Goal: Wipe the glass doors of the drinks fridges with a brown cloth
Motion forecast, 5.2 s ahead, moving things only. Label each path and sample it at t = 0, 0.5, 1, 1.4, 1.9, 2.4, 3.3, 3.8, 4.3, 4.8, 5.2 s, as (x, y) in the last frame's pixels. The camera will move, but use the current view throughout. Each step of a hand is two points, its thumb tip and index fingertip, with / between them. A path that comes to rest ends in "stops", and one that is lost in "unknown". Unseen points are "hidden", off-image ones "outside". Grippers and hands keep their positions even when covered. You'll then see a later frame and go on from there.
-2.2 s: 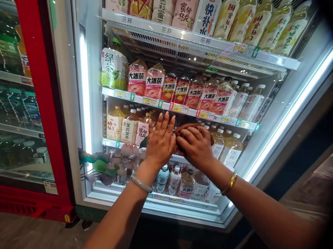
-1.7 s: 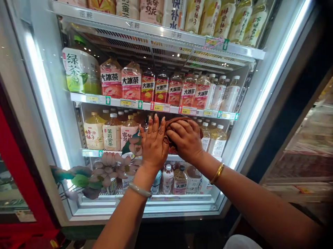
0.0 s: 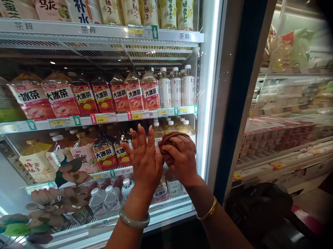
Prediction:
brown cloth: (174, 145) (179, 147) (178, 150) (180, 149) (188, 146) (197, 143) (197, 141) (184, 147) (179, 150) (174, 158) (173, 152)
left hand: (156, 148)/(151, 128) (158, 155)/(155, 138) (163, 158)/(162, 140) (160, 159)/(158, 142) (160, 158)/(158, 141) unknown
right hand: (165, 150)/(163, 147) (172, 153)/(170, 148) (169, 161)/(165, 154) (178, 156)/(176, 146) (185, 152)/(185, 142) (194, 146)/(196, 137) (195, 143)/(195, 134) (182, 152)/(180, 145) (177, 155)/(175, 147) (163, 169)/(159, 165) (167, 158)/(164, 154)

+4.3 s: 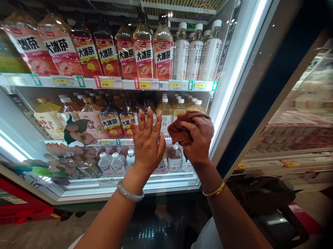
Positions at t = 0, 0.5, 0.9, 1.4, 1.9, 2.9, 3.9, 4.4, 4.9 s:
brown cloth: (186, 127) (179, 135) (179, 128) (185, 126) (185, 125) (167, 122) (137, 124) (130, 136) (142, 135)
left hand: (161, 134)/(160, 114) (160, 134)/(161, 113) (159, 135)/(160, 114) (160, 136)/(160, 116) (154, 135)/(153, 115) unknown
right hand: (183, 132)/(182, 124) (165, 144)/(162, 140) (171, 133)/(169, 129) (180, 131)/(179, 123) (180, 128)/(179, 121) (159, 125)/(159, 118) (129, 132)/(126, 126) (120, 147)/(114, 143) (128, 146)/(129, 149)

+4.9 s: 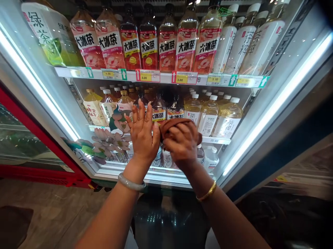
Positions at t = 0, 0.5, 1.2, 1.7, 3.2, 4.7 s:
brown cloth: (179, 129) (195, 128) (241, 114) (221, 117) (214, 124) (242, 116)
left hand: (156, 124)/(150, 104) (176, 126)/(176, 105) (184, 127)/(186, 104) (187, 125)/(186, 102) (193, 124)/(192, 102) unknown
right hand: (166, 138)/(165, 141) (184, 138)/(181, 136) (235, 122)/(231, 111) (215, 127)/(208, 121) (202, 133)/(197, 128) (238, 118)/(251, 101)

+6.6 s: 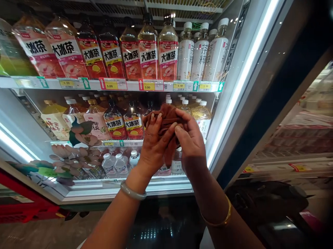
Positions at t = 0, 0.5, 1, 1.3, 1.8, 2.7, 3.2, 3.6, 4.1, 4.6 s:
brown cloth: (166, 126) (150, 128) (124, 122) (153, 139) (118, 127) (153, 148) (149, 148) (131, 144) (125, 141) (136, 137)
left hand: (173, 141)/(174, 126) (156, 133)/(152, 122) (159, 138)/(154, 122) (164, 147)/(164, 136) (132, 137)/(122, 122) (156, 150)/(157, 142) (150, 151)/(151, 144) (139, 150)/(134, 141) (135, 147)/(131, 138) (143, 142)/(140, 133)
right hand: (176, 128)/(173, 111) (172, 127)/(171, 111) (165, 132)/(161, 116) (165, 132)/(161, 119) (167, 134)/(160, 119) (167, 133)/(160, 120) (166, 134)/(160, 120) (163, 135)/(158, 120) (159, 138)/(154, 123) (160, 138)/(153, 123)

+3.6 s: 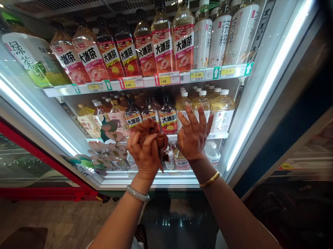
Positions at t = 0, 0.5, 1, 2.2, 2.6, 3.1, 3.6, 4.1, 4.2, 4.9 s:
brown cloth: (152, 138) (147, 136) (157, 131) (188, 128) (192, 132) (193, 133) (195, 138) (192, 136) (185, 128) (169, 118)
left hand: (160, 144)/(155, 136) (156, 142)/(152, 132) (164, 136)/(160, 128) (192, 133)/(193, 123) (196, 134)/(199, 126) (197, 136)/(200, 130) (197, 139)/(199, 132) (195, 137)/(197, 130) (189, 133)/(189, 125) (181, 125)/(178, 115)
right hand: (183, 129)/(178, 113) (178, 132)/(174, 116) (180, 132)/(173, 117) (206, 124)/(199, 110) (207, 124)/(204, 108) stops

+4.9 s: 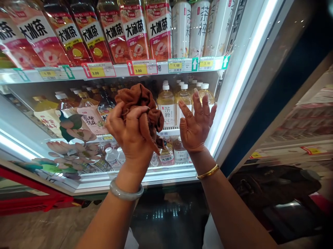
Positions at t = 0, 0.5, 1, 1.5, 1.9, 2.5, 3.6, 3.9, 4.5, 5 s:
brown cloth: (140, 112) (129, 109) (134, 111) (144, 118) (139, 116) (133, 115) (160, 132) (167, 136) (162, 128) (173, 137)
left hand: (154, 120)/(150, 109) (146, 118)/(139, 106) (147, 120)/(142, 108) (153, 125)/(151, 116) (148, 123)/(146, 114) (142, 122)/(138, 112) unknown
right hand: (182, 120)/(179, 101) (182, 120)/(180, 101) (182, 120)/(180, 101) (182, 119)/(180, 101) (183, 119)/(179, 101) (182, 121)/(180, 100) (183, 120)/(186, 97) (183, 120)/(192, 96) stops

